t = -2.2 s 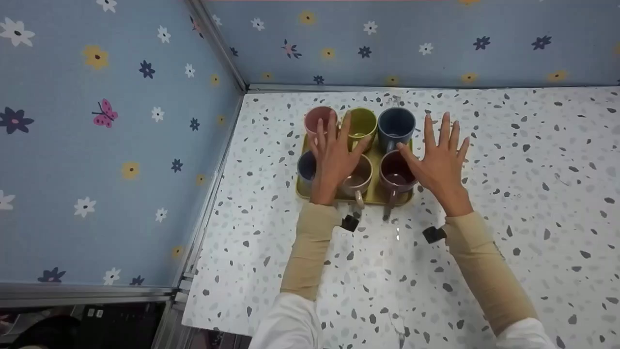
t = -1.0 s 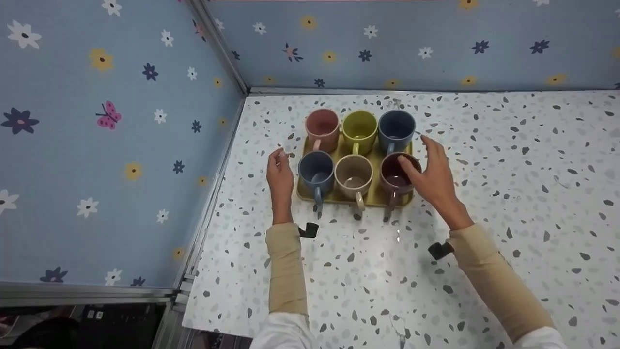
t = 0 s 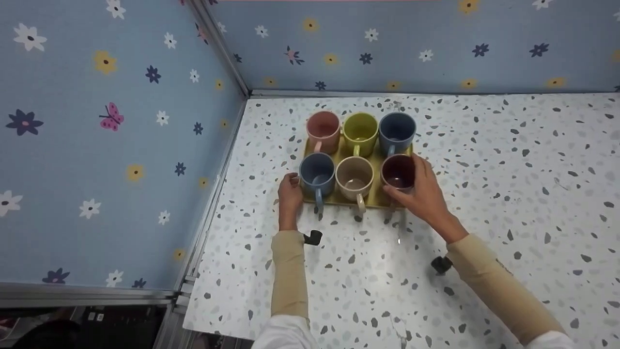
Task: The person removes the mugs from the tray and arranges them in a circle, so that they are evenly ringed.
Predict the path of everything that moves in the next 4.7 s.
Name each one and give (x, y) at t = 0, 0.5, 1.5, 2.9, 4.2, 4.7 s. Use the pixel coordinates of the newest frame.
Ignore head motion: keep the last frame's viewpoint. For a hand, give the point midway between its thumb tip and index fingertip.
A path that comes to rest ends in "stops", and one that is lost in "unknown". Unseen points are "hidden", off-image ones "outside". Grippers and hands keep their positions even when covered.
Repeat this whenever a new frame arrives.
dark purple mug: (398, 174) (398, 174) (413, 170) (480, 144) (499, 137) (498, 137)
right hand: (391, 166) (392, 166) (406, 163) (475, 134) (496, 124) (494, 121)

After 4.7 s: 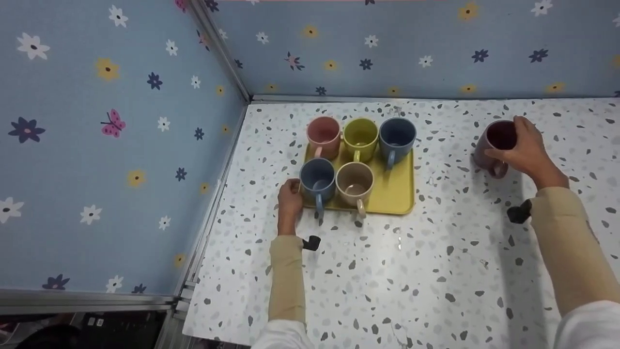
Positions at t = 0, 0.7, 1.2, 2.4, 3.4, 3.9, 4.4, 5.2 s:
blue mug: (397, 137) (397, 137) (397, 137) (396, 137) (396, 139) (401, 146) (421, 147) (446, 163)
right hand: (494, 126) (455, 118) (424, 124) (393, 130) (391, 134) (395, 139) (415, 141) (441, 155)

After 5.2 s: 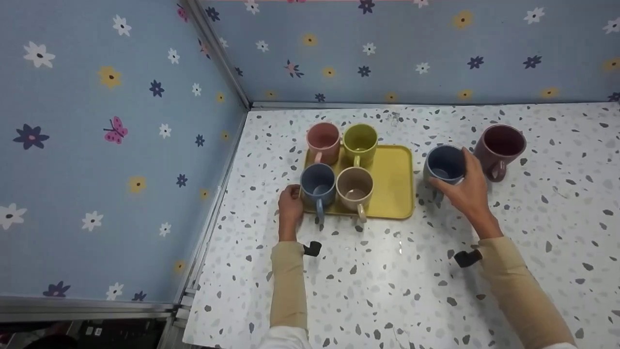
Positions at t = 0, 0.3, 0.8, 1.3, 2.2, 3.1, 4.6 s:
blue mug: (445, 167) (455, 171) (470, 176) (475, 178) (496, 180) (505, 182) (517, 181)
right hand: (439, 159) (450, 164) (464, 169) (468, 170) (492, 170) (502, 171) (518, 169)

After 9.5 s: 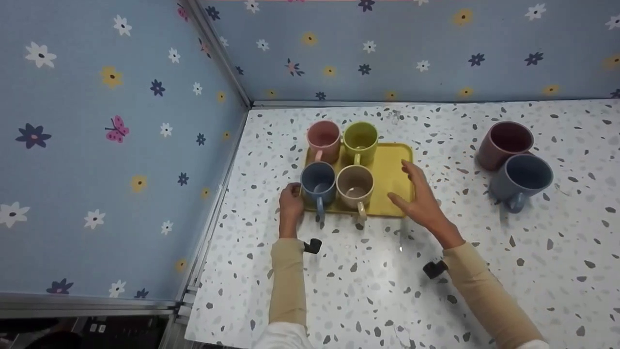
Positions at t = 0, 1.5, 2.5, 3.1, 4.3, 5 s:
beige mug: (355, 184) (355, 185) (368, 190) (396, 188) (448, 191) (472, 196)
right hand: (389, 173) (350, 179) (362, 186) (389, 183) (440, 185) (467, 191)

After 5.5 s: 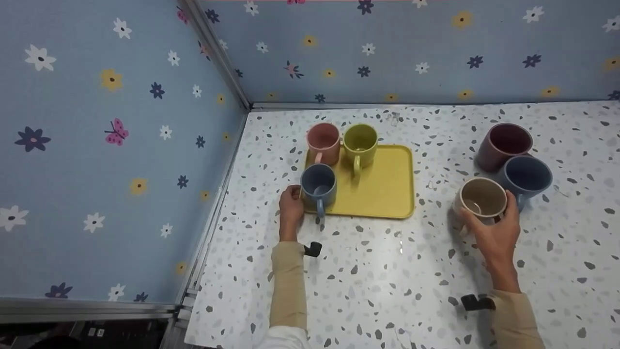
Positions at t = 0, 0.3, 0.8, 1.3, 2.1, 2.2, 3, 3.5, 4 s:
beige mug: (480, 201) (484, 201) (486, 201) (489, 201) stops
right hand: (474, 196) (478, 196) (480, 196) (482, 196) (488, 197) (488, 197) (491, 197) (505, 192) (473, 177)

